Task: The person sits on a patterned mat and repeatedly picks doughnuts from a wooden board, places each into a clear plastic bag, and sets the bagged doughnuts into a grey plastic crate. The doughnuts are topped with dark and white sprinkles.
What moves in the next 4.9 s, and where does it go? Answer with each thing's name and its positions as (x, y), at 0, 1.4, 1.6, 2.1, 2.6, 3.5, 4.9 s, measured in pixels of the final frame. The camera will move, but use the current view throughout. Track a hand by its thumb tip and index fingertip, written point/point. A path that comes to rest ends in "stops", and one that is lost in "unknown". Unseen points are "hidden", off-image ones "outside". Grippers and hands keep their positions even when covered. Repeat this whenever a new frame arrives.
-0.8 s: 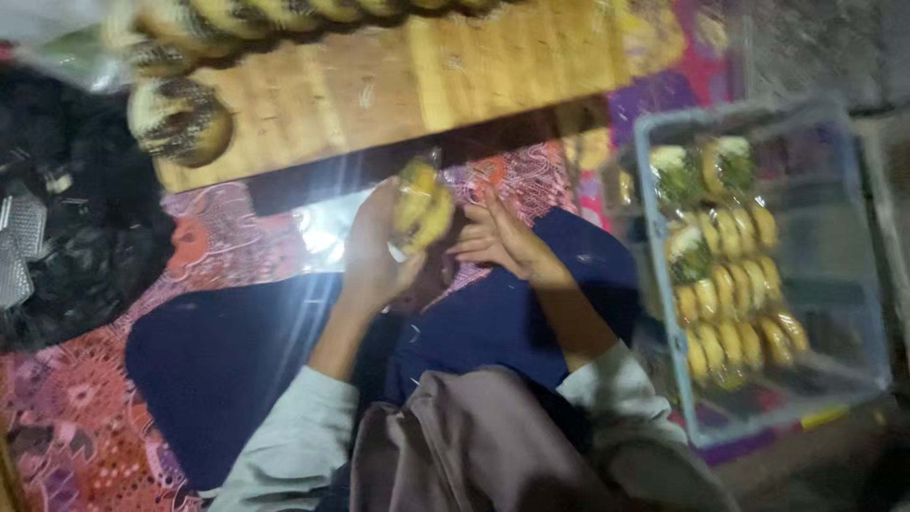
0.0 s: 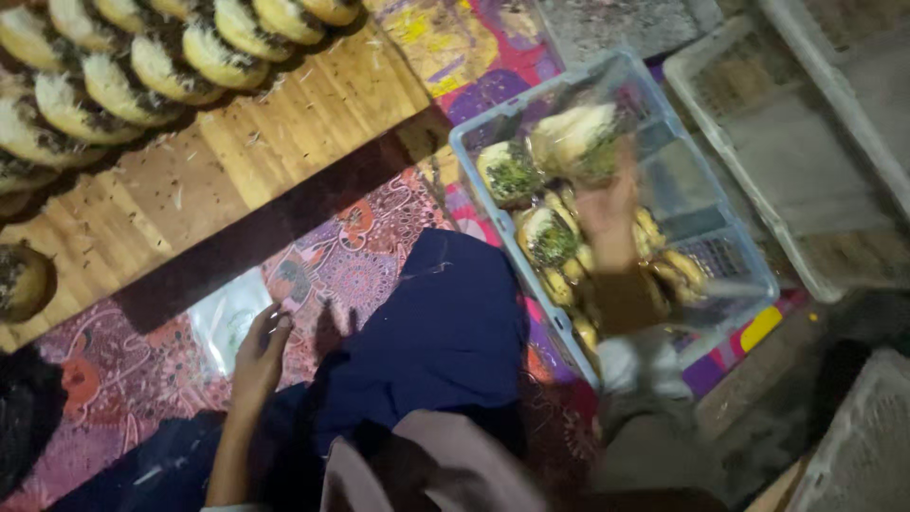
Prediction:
bagged doughnut with green label: (580, 142) (521, 179) (521, 179) (521, 179) (521, 179) (521, 179) hidden
clear plastic bag with green label: (232, 321) (178, 340) (141, 371) (35, 396) outside (10, 391) (51, 494)
doughnut with dark and white sprinkles: (18, 282) (18, 282) (18, 282) (18, 282) outside (94, 199) (64, 494)
left hand: (288, 326)/(281, 307) (131, 341)/(70, 338) (61, 368)/(19, 354) (3, 418)/outside outside outside outside
right hand: (625, 149)/(597, 133) (164, 314)/(162, 304) (91, 353)/(74, 344) (22, 436)/outside (8, 286)/outside (67, 251)/(101, 181) (54, 510)/(45, 481)

